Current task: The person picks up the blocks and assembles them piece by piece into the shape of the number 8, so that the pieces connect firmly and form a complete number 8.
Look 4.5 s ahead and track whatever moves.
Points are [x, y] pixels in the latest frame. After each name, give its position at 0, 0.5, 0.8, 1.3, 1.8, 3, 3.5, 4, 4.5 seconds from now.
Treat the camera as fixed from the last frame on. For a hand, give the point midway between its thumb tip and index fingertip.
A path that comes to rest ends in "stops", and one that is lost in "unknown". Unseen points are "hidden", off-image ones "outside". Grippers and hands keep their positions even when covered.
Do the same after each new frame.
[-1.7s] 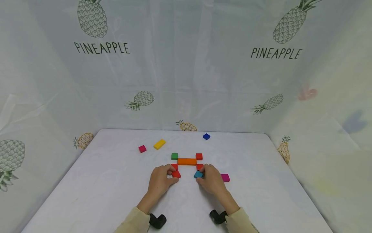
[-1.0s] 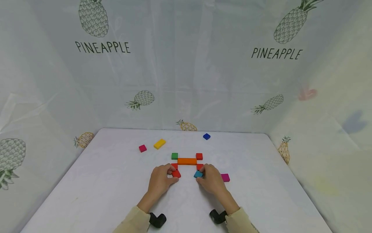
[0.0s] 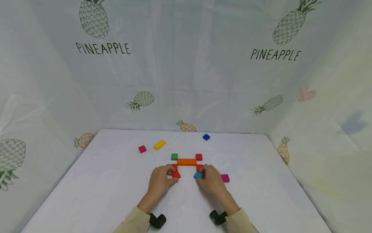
magenta rectangular block: [224, 178] [224, 178] [224, 178] [224, 178] [224, 178] [222, 179] [220, 179] [213, 176] [204, 175]
right hand: [199, 180] [199, 180] [202, 178] [216, 177] [224, 181] [224, 183] [222, 183] [215, 180] [206, 179]

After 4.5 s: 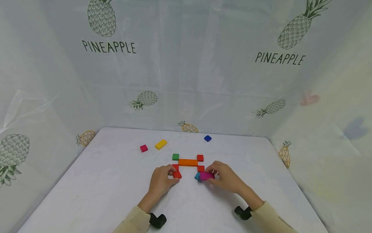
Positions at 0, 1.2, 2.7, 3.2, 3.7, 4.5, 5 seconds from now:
magenta rectangular block: [207, 176] [190, 179] stops
right hand: [208, 180] [190, 183] [187, 184] stops

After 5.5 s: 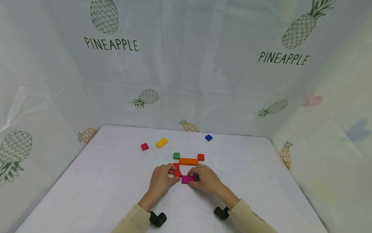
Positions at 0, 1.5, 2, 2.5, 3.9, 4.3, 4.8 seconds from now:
right hand: [188, 184] [204, 157] [206, 147] [208, 140] [211, 139] [210, 141] [206, 145]

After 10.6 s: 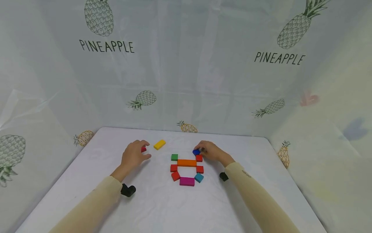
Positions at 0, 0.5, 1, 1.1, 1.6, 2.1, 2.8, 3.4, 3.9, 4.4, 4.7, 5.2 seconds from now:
crimson pink square block: [144, 149] [144, 149] [142, 149] [142, 149] [143, 147] [146, 143] [167, 145] [175, 148] [176, 150] stops
left hand: [148, 152] [141, 149] [140, 150] [141, 150] [141, 151] [146, 146] [167, 148] [175, 150] [177, 152] stops

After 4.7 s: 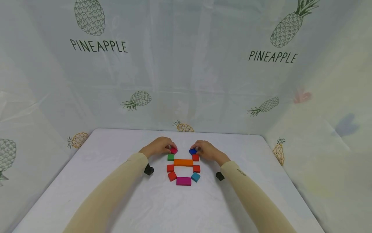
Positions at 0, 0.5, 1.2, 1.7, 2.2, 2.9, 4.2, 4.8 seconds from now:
left hand: [174, 153] [175, 153] [175, 153] [175, 153] [174, 152] [165, 145] [157, 146] [156, 146]

